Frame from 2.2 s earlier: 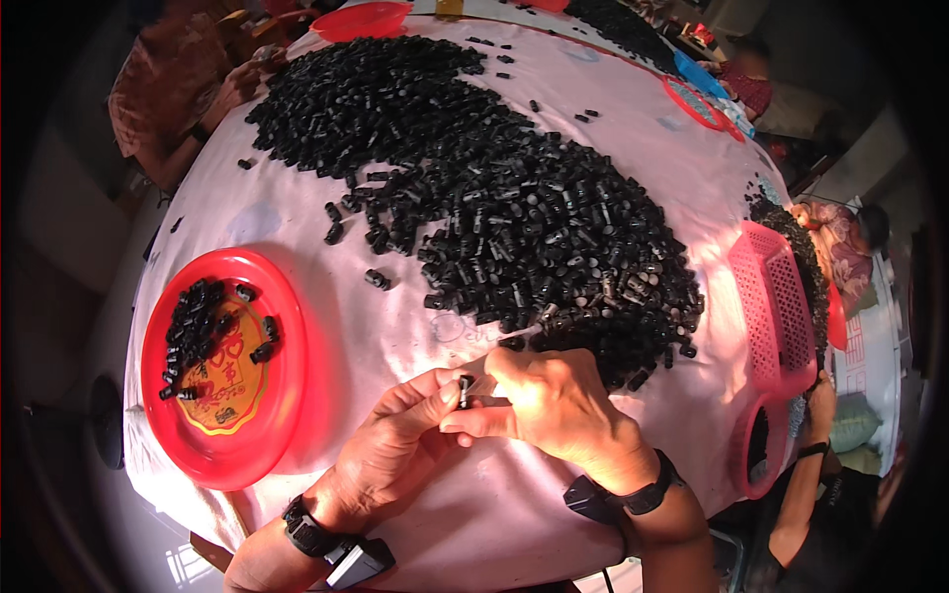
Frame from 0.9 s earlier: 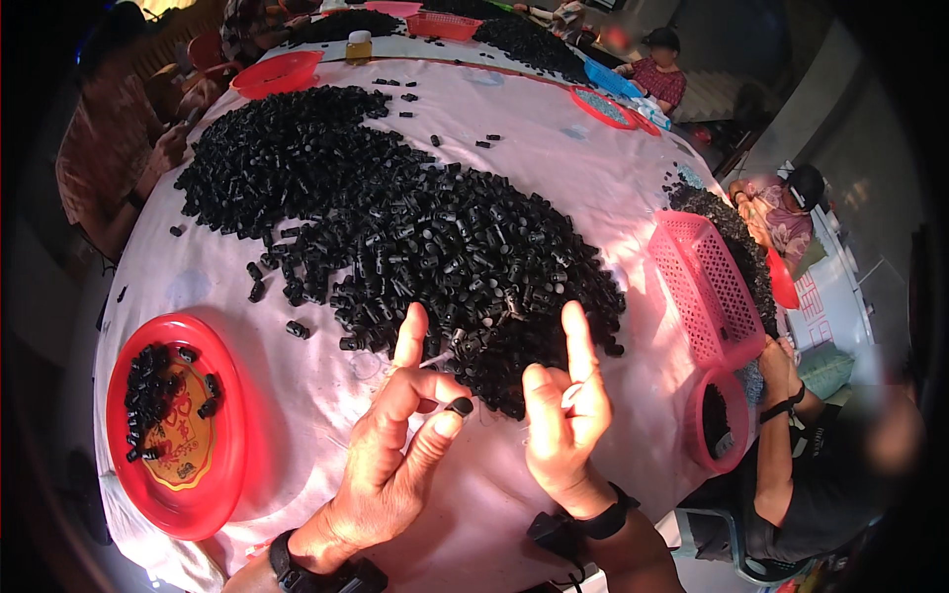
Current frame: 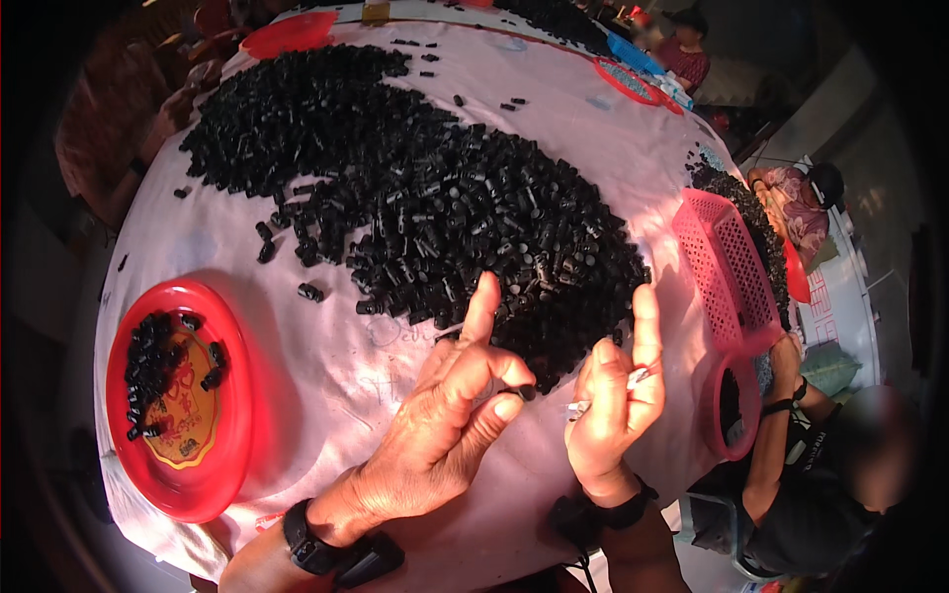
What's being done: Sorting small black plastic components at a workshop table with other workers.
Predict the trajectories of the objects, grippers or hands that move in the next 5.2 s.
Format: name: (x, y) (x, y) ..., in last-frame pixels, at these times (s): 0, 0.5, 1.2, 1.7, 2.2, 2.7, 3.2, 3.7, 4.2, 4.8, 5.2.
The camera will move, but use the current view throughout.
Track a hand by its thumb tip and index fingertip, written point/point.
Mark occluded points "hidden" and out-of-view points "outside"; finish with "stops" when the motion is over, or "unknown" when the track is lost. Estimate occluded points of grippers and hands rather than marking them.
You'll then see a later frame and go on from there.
small black plastic component: (523, 391) (504, 378) (559, 453) (539, 464) (478, 404) (401, 382) (412, 392) (411, 393) (413, 393) (415, 391) (406, 383)
white-handled trimming knife: (605, 394) (587, 386) (668, 514) (669, 503) (631, 411) (448, 389) stops
left hand: (518, 404)/(521, 388) (493, 386)/(502, 373) (546, 458)/(555, 446) (532, 467)/(537, 454) (466, 398)/(483, 397) (381, 376)/(413, 355) (391, 383)/(425, 362) (392, 386)/(426, 368) (394, 386)/(426, 367) (395, 383)/(424, 362) (385, 377)/(415, 356)
right hand: (605, 345)/(644, 291) (602, 318)/(599, 300) (691, 471)/(698, 445) (692, 460)/(698, 435) (613, 309)/(588, 266) (397, 419)/(428, 385) (398, 421)/(423, 364) (402, 426)/(454, 384) (401, 426)/(441, 384) (400, 419)/(435, 380) (413, 405)/(418, 379)

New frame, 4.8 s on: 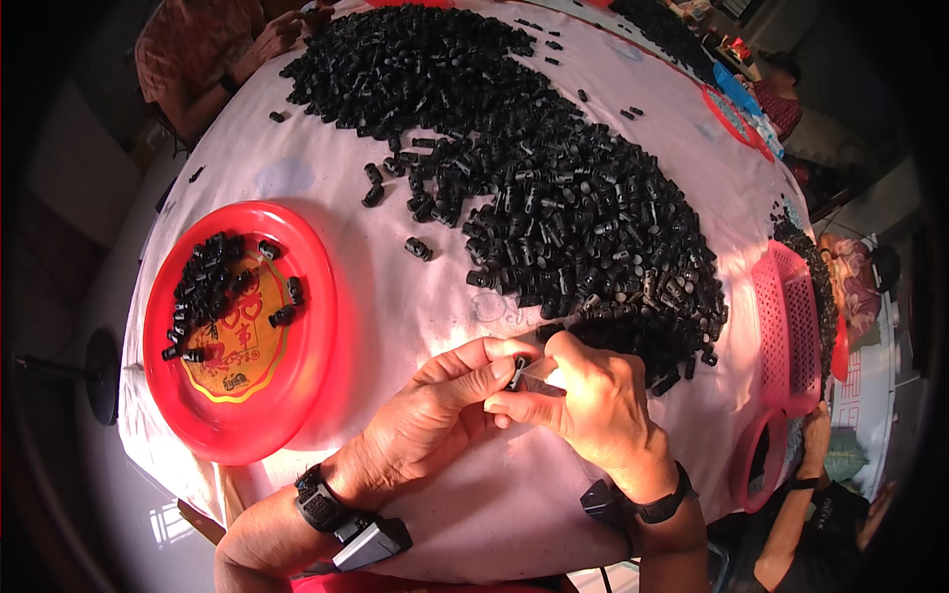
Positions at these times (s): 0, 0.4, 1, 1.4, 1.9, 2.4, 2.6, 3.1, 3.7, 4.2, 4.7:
right hand: (493, 397)/(534, 365) (512, 386)/(525, 361) (527, 390)/(515, 338) (514, 397)/(523, 347) (495, 414)/(551, 374) (494, 405)/(552, 374) (495, 402)/(548, 374) (494, 411)/(550, 381) (493, 405)/(540, 379) (526, 382)/(535, 378) (511, 396)/(527, 376)

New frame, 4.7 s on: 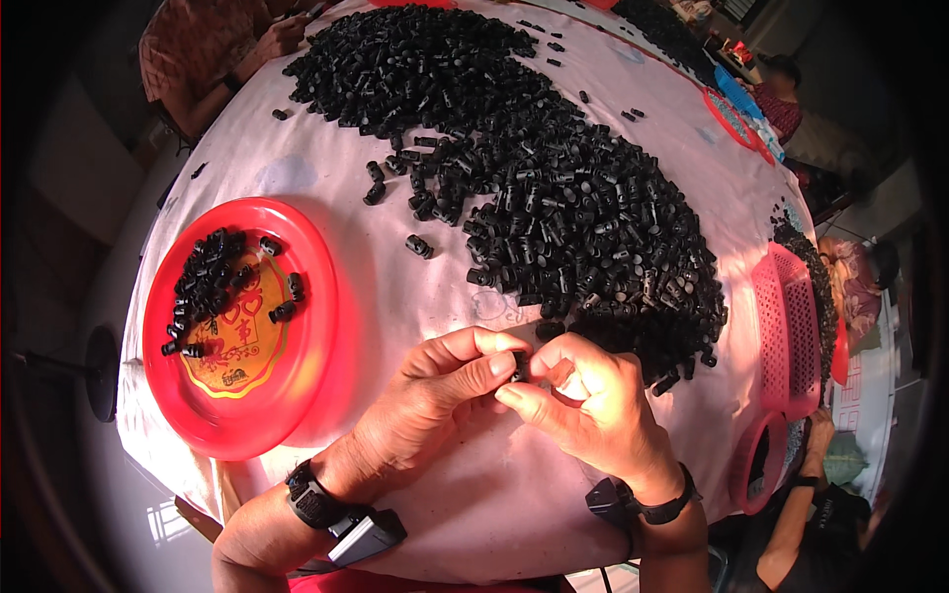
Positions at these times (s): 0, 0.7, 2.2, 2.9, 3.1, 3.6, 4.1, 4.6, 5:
small black plastic component: (550, 331) (550, 331) (544, 334) (522, 370) stops
white-handled trimming knife: (564, 385) (589, 406) (558, 343) (580, 367) (573, 365) (557, 379) (554, 378) stops
left hand: (502, 356)/(527, 346) (490, 351)/(522, 343) (449, 330)/(470, 320) (501, 359)/(529, 363) (499, 358)/(527, 363) (509, 356)/(539, 353) (507, 357)/(535, 355) (502, 365)/(530, 353) (500, 361)/(527, 355)
right hand: (511, 393)/(528, 374) (511, 402)/(525, 373) (553, 350)/(559, 326) (540, 369)/(525, 340) (538, 376)/(537, 349) (501, 406)/(536, 358) (499, 403)/(554, 371) stops

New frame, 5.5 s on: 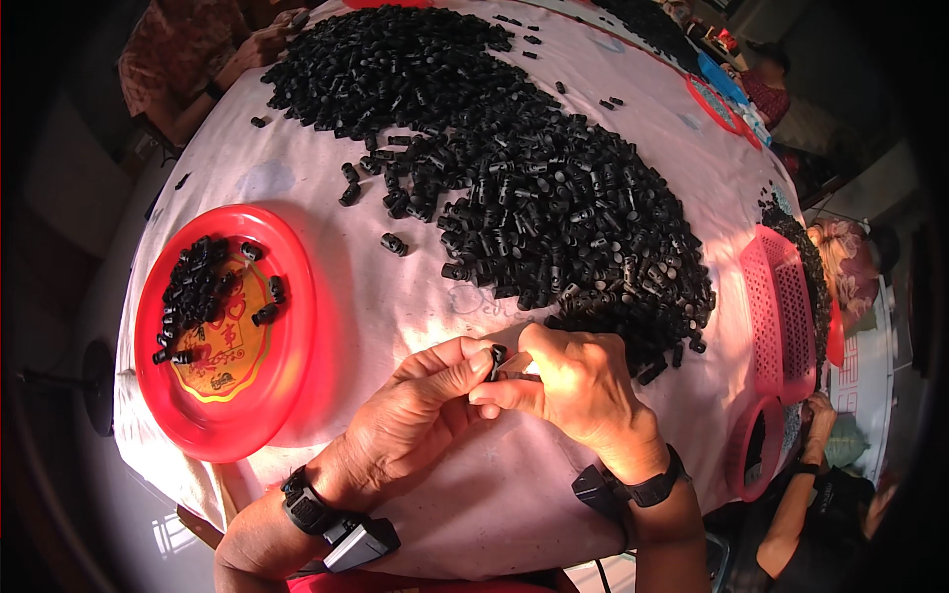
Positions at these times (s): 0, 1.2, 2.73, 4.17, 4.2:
small black plastic component: (495, 362) (471, 365) hidden (469, 360) (469, 360)
white-handled trimming knife: (525, 368) (498, 369) (491, 343) stops
left hand: (482, 356)/(504, 352) (468, 355)/(485, 348) (472, 354)/(474, 352) (685, 435)/(707, 403) (688, 433)/(709, 401)
right hand: (477, 392)/(537, 370) (465, 390)/(513, 359) (729, 452)/(736, 455) (682, 396)/(703, 388) (684, 396)/(705, 388)

